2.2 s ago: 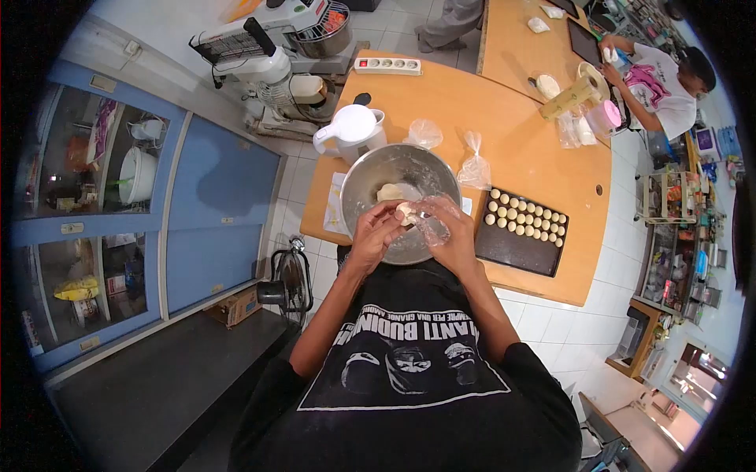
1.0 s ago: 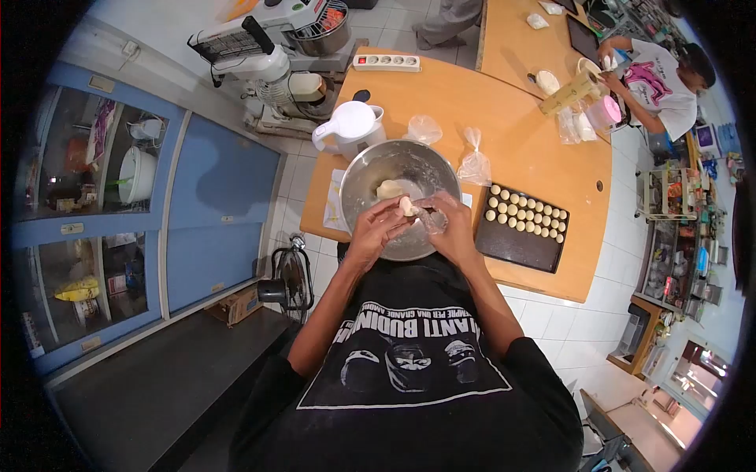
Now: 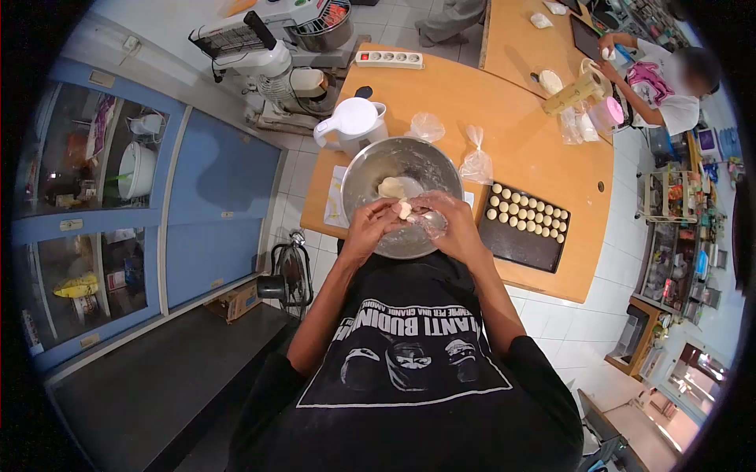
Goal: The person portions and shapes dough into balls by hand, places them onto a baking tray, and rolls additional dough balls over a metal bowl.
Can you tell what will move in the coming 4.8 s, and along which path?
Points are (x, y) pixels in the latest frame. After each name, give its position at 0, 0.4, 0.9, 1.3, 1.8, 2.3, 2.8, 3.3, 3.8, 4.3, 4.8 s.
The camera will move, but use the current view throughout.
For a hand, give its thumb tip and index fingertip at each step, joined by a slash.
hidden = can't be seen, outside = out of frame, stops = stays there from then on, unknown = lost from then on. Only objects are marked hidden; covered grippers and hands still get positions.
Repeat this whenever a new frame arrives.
left hand: (394, 204)/(405, 202) (398, 208)/(405, 205) (398, 207)/(405, 200) (397, 206)/(408, 203) (393, 206)/(408, 220) (393, 204)/(408, 216) (390, 205)/(405, 209) (393, 205)/(405, 223) (394, 201)/(408, 211) (391, 201)/(403, 202) (394, 207)/(403, 201)

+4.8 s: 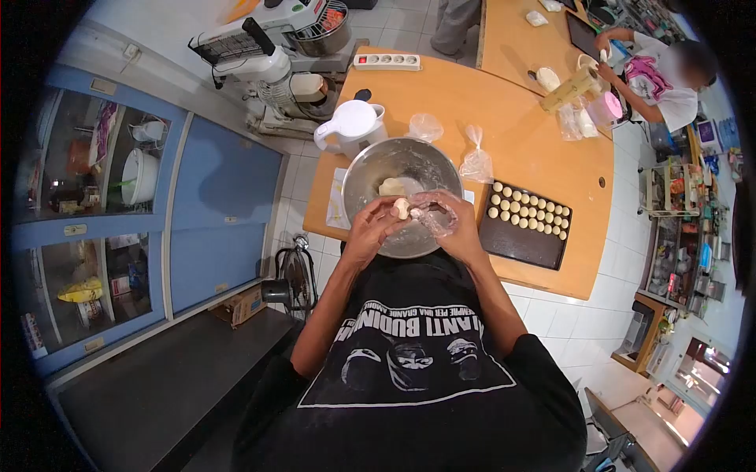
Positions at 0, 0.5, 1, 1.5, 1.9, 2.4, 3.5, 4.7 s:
left hand: (394, 206)/(403, 200) (396, 209)/(401, 200) (391, 207)/(405, 214) (397, 207)/(402, 210) (367, 180)/(404, 186) (398, 179)/(422, 172) (339, 165)/(375, 137) (354, 187)/(364, 140)
right hand: (417, 214)/(418, 202) (417, 218)/(412, 205) (428, 225)/(413, 204) (414, 220)/(411, 199) (407, 222)/(402, 194) (371, 211)/(386, 154) (339, 239)/(352, 156) (292, 201)/(316, 137)

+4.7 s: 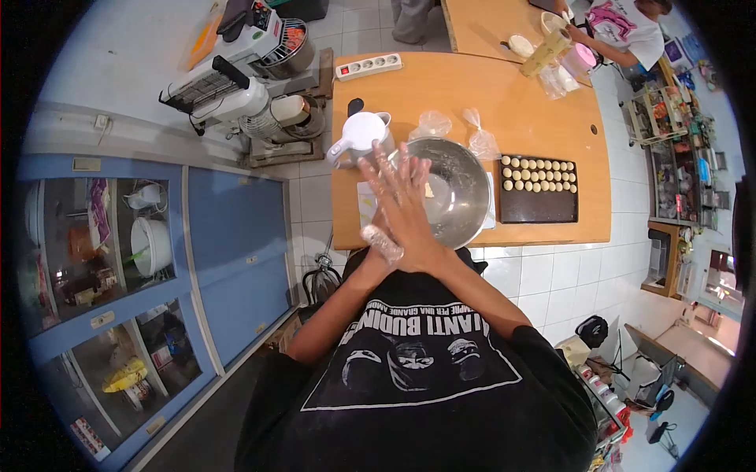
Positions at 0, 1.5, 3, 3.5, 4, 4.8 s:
left hand: (418, 202)/(407, 155) (400, 157)/(417, 139) (423, 200)/(428, 175) (426, 208)/(434, 179) (420, 181)/(440, 158) (403, 173)/(434, 161)
right hand: (358, 230)/(366, 163) (364, 212)/(377, 155) (377, 222)/(405, 151) (397, 200)/(426, 144) (380, 211)/(411, 156) (387, 193)/(426, 138)

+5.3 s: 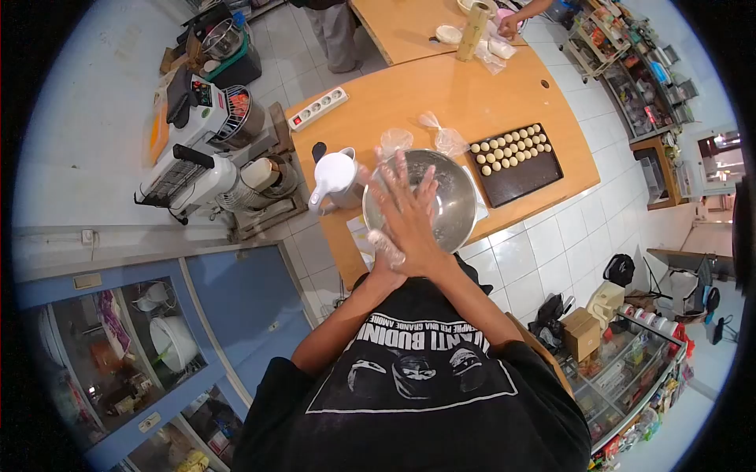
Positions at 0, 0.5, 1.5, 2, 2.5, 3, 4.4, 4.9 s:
small dough ball: hidden hidden hidden hidden hidden hidden (354, 241) (359, 255)
left hand: (395, 218)/(412, 197) (382, 205)/(399, 184) (398, 201)/(416, 176) (399, 218)/(405, 198) (381, 209)/(396, 186) (368, 220)/(388, 198) (328, 234)/(348, 209) (363, 268)/(357, 243)
right hand: (364, 234)/(369, 169) (374, 223)/(382, 168) (372, 243)/(366, 192) (389, 218)/(379, 170) (359, 246)/(357, 190) (357, 230)/(350, 176) (358, 254)/(355, 231) (370, 261)/(365, 246)

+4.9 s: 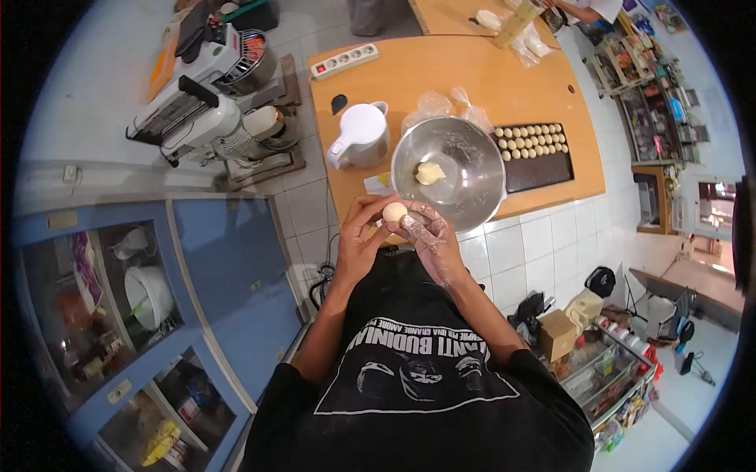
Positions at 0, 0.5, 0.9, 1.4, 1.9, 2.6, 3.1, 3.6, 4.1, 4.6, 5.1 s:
small dough ball: (395, 212) (461, 206) (549, 224) (595, 235) (602, 208) (579, 173) (568, 158) stops
left hand: (397, 227)/(395, 199) (463, 222)/(462, 191) (549, 237)/(555, 213) (596, 242)/(600, 228) (603, 209)/(600, 204) (578, 169)/(576, 171) (565, 156)/(562, 158) (567, 160)/(562, 164) (558, 200)/(554, 201) (526, 217)/(524, 214) (472, 284)/(469, 273)
right hand: (407, 221)/(401, 203) (474, 216)/(469, 201) (558, 233)/(552, 218) (600, 241)/(595, 231) (604, 214)/(604, 204) (582, 179)/(580, 168) (571, 165)/(569, 154) (573, 164)/(573, 152) (585, 185)/(583, 179) (560, 214)/(557, 208) (527, 240)/(521, 238)

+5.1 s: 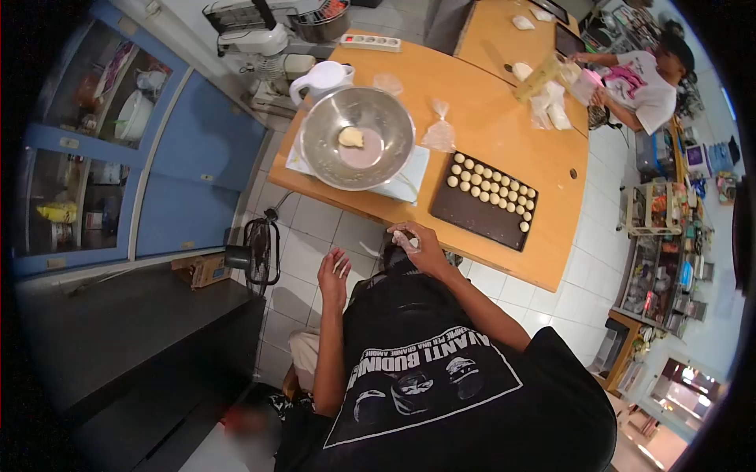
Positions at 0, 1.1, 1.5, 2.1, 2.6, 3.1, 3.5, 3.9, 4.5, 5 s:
left hand: (329, 255)/(337, 249) (318, 125)/(319, 104) (312, 126)/(321, 90) (320, 99)/(325, 82) (343, 100)/(357, 99) (351, 116)/(341, 132) (337, 97)/(363, 119) (348, 115)/(349, 136) (347, 112)/(355, 127) (332, 97)/(357, 118)
right hand: (396, 237)/(391, 231) (341, 144)/(343, 119) (350, 144)/(352, 125) (350, 115)/(345, 120) (347, 108)/(345, 108) (364, 125)/(367, 122) (341, 120)/(350, 112) (369, 113)/(359, 133) (344, 113)/(356, 102) (347, 117)/(351, 106)

